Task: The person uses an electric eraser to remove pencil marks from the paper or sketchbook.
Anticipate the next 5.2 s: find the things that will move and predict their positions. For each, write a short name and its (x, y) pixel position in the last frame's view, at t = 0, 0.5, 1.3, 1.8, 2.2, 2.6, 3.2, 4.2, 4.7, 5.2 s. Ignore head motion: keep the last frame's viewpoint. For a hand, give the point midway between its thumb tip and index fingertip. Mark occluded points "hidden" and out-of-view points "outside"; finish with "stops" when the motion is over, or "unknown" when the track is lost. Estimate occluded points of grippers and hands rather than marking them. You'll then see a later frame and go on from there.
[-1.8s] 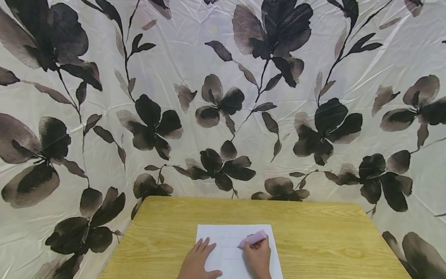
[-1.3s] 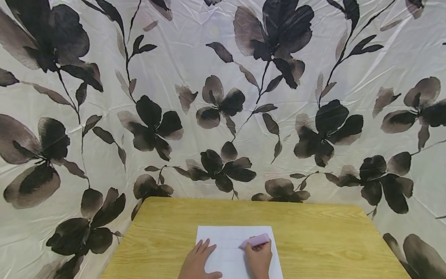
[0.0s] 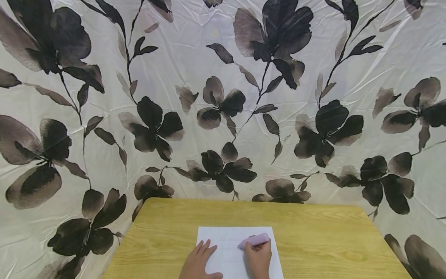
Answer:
lilac electric eraser: (254, 241) (252, 242) (251, 241) (250, 242) (253, 241) (250, 241) (248, 239) (263, 243) (263, 243) (259, 242)
right hand: (245, 238) (244, 240) (242, 240) (242, 239) (245, 239) (241, 240) (240, 237) (255, 240) (253, 241) (249, 240)

